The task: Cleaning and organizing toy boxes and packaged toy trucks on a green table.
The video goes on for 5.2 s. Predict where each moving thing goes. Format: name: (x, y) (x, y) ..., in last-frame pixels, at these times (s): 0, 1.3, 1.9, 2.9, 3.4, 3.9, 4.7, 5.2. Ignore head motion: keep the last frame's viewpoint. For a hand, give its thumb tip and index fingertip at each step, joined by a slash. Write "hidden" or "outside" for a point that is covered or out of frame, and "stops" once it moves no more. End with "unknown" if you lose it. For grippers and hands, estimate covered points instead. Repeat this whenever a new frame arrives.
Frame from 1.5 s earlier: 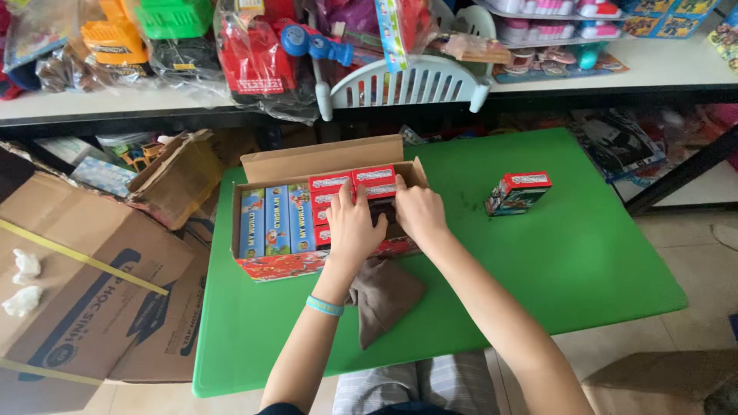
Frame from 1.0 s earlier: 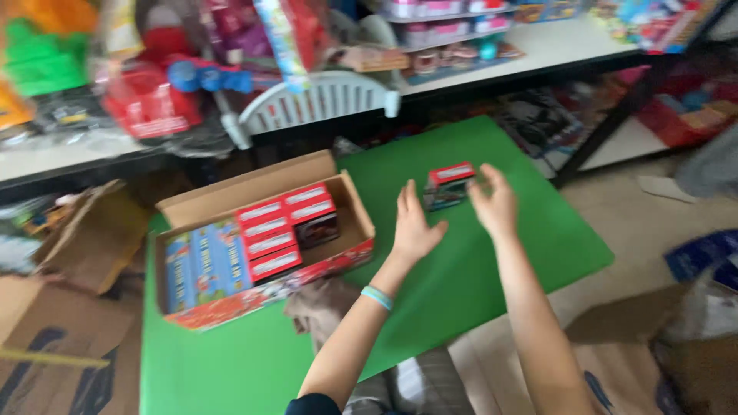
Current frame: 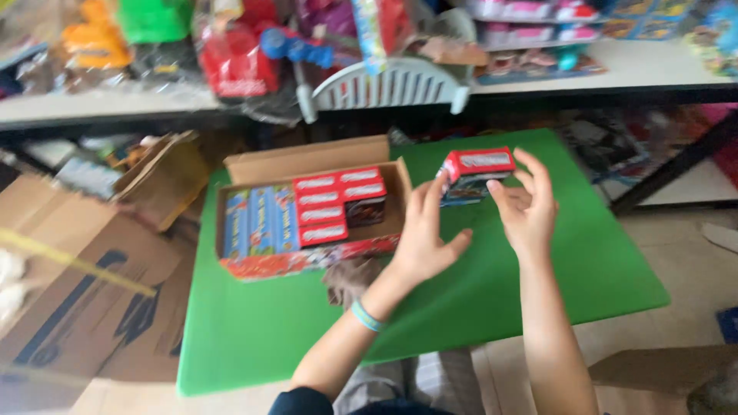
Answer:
small red and black toy box: (475, 174) (362, 211) outside stops
open red display carton of toy boxes: (311, 216) (311, 216) (321, 215) (663, 134) (730, 63) (734, 58) (697, 26) outside
left hand: (465, 234)/(436, 171) (344, 258)/(319, 223) (254, 258)/(231, 235) (550, 184)/(539, 133) (634, 137)/(621, 90) (623, 94)/(617, 48) (618, 70)/(614, 28) (617, 84)/(614, 45)
right hand: (490, 184)/(515, 159) (374, 210)/(379, 206) (395, 249)/(407, 226) outside unknown

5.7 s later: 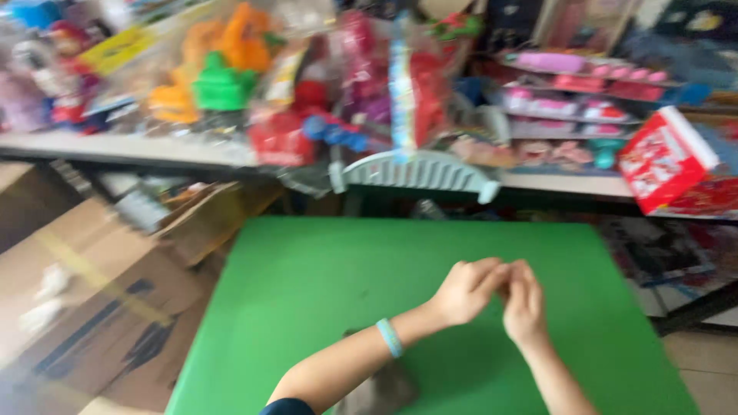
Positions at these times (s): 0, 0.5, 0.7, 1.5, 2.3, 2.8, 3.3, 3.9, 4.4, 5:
bagged red toy fire truck: (286, 115) (286, 115) (286, 115) (282, 107) (234, 156) (210, 288) (321, 268) (290, 237) stops
bagged green and orange toy excavator: (227, 78) (227, 78) (227, 78) (227, 78) (227, 78) (227, 78) (227, 78) (227, 78) (223, 80) (210, 86)
left hand: (508, 274)/(504, 282) (284, 260)/(280, 259) (264, 191)/(224, 170) (299, 152)/(236, 130) (253, 215)/(181, 196) (162, 358)/(129, 324) (264, 303)/(261, 286) (188, 210)/(171, 190) (201, 106)/(206, 106) (174, 92)/(212, 97)
right hand: (518, 271)/(506, 283) (344, 274)/(338, 261) (310, 220)/(315, 186) (320, 169)/(321, 136) (337, 155)/(332, 135) (308, 268)/(316, 231) (379, 285)/(396, 254) (312, 238)/(315, 232) (250, 147)/(271, 112) (216, 141)/(266, 112)

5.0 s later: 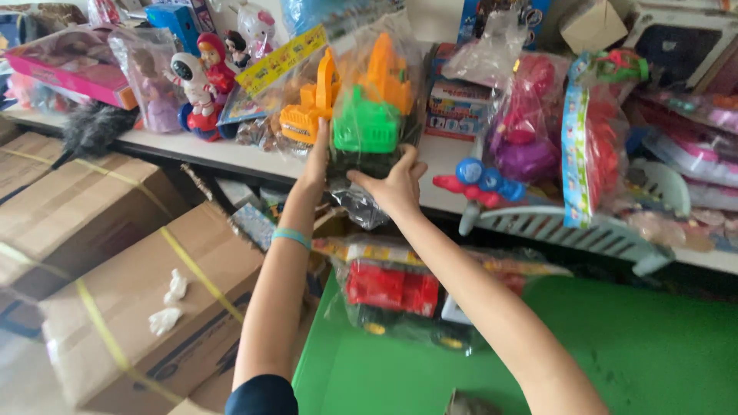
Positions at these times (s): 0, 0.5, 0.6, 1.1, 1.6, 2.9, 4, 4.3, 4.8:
bagged green and orange toy excavator: (369, 121) (326, 202) (327, 283) outside (732, 391) (629, 288) stops
bagged yellow toy crane truck: (307, 110) (307, 110) (307, 110) (307, 110) (307, 110) (307, 110) (378, 84) (389, 115) (343, 291)
left hand: (319, 122)/(345, 126) (196, 291)/(271, 219) outside/(284, 282) outside outside/(640, 373) (294, 154)/(261, 133) (347, 127)/(363, 115) (290, 164)/(274, 134) (236, 393)/(173, 337)
right hand: (351, 176)/(406, 148) (334, 302)/(412, 230) (351, 408)/(451, 331) outside outside (348, 205)/(351, 189) (368, 125)/(423, 88) (420, 167)/(476, 114) outside/(458, 321)

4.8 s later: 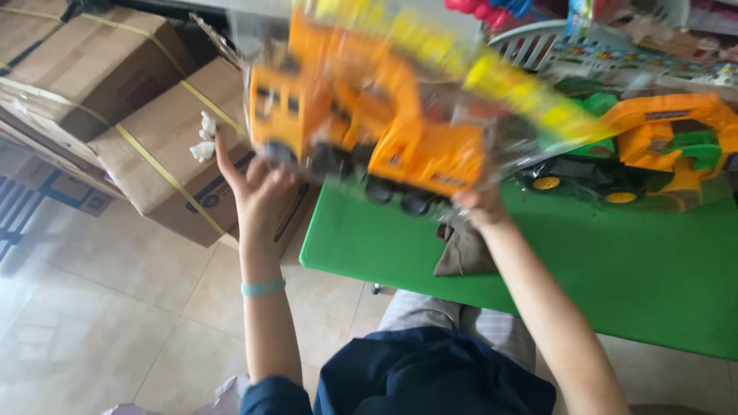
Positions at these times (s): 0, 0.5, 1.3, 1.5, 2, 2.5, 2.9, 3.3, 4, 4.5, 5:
bagged yellow toy crane truck: (363, 121) (364, 191) (433, 193) (427, 195) stops
brown cleaning cloth: (464, 250) (464, 250) (505, 257) (512, 254) hidden hidden hidden hidden hidden hidden hidden
left hand: (286, 175)/(231, 138) (324, 218)/(288, 197) (370, 207)/(351, 162) (333, 202)/(327, 153) outside outside outside outside outside outside outside
right hand: (458, 196)/(458, 132) (439, 235)/(441, 177) (499, 249)/(522, 217) (502, 280)/(505, 246) outside outside outside outside outside outside outside

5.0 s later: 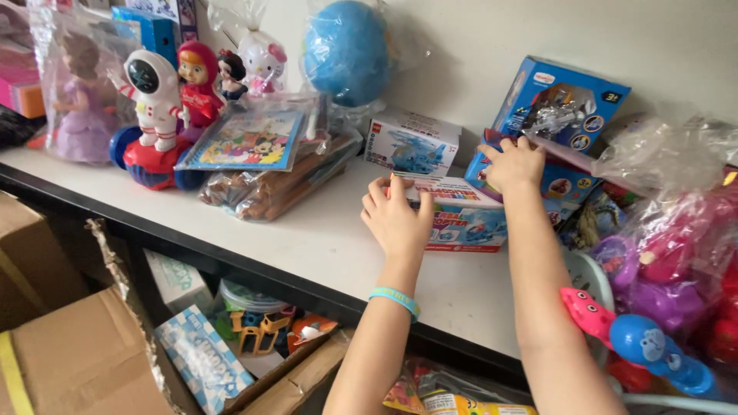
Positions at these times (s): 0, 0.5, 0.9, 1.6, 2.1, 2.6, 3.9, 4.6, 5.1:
colorful helicopter toy box: (455, 214) (461, 222) (477, 235) (392, 197) (390, 203) (392, 205) hidden outside outside
red and blue Spider-Man toy box: (536, 184) (566, 193) (543, 181) (547, 194) (545, 204) (515, 190) hidden hidden hidden
left hand: (426, 191)/(410, 183) (433, 190)/(406, 165) (466, 249)/(434, 181) (386, 236)/(336, 188) (392, 245)/(343, 190) (397, 239)/(336, 195) unknown
right hand: (490, 170)/(482, 145) (501, 165)/(516, 153) (502, 163)/(518, 157) (484, 185)/(493, 173) (497, 217)/(483, 187) (439, 200)/(423, 172) unknown

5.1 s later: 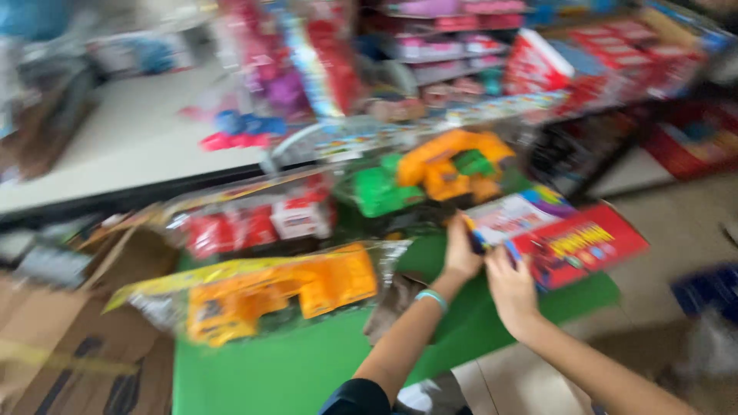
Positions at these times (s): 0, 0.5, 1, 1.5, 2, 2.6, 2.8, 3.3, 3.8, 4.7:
brown cleaning cloth: (394, 305) (394, 305) (394, 305) (394, 305) (384, 319) (493, 347) (520, 366) (526, 284) (447, 253) (412, 288)
red and blue Spider-Man toy box: (574, 248) (453, 285) (453, 285) (453, 285) (453, 285) (566, 264) (573, 253) (458, 332) (417, 358) (435, 344)
left hand: (494, 249)/(460, 212) (291, 237)/(241, 156) (136, 139)/(111, 118) (122, 165)/(125, 170) (296, 333)/(291, 349) (518, 310)/(479, 236) (534, 295)/(491, 230) (430, 345)/(388, 278) (408, 358)/(372, 295) (399, 355)/(367, 291)
right hand: (498, 279)/(494, 255) (347, 265)/(322, 227) (133, 168)/(124, 151) (205, 188)/(211, 184) (369, 298)/(379, 283) (495, 353)/(510, 341) (533, 373)/(545, 364) (539, 313)/(548, 284) (448, 286)/(451, 274) (421, 315)/(428, 307)

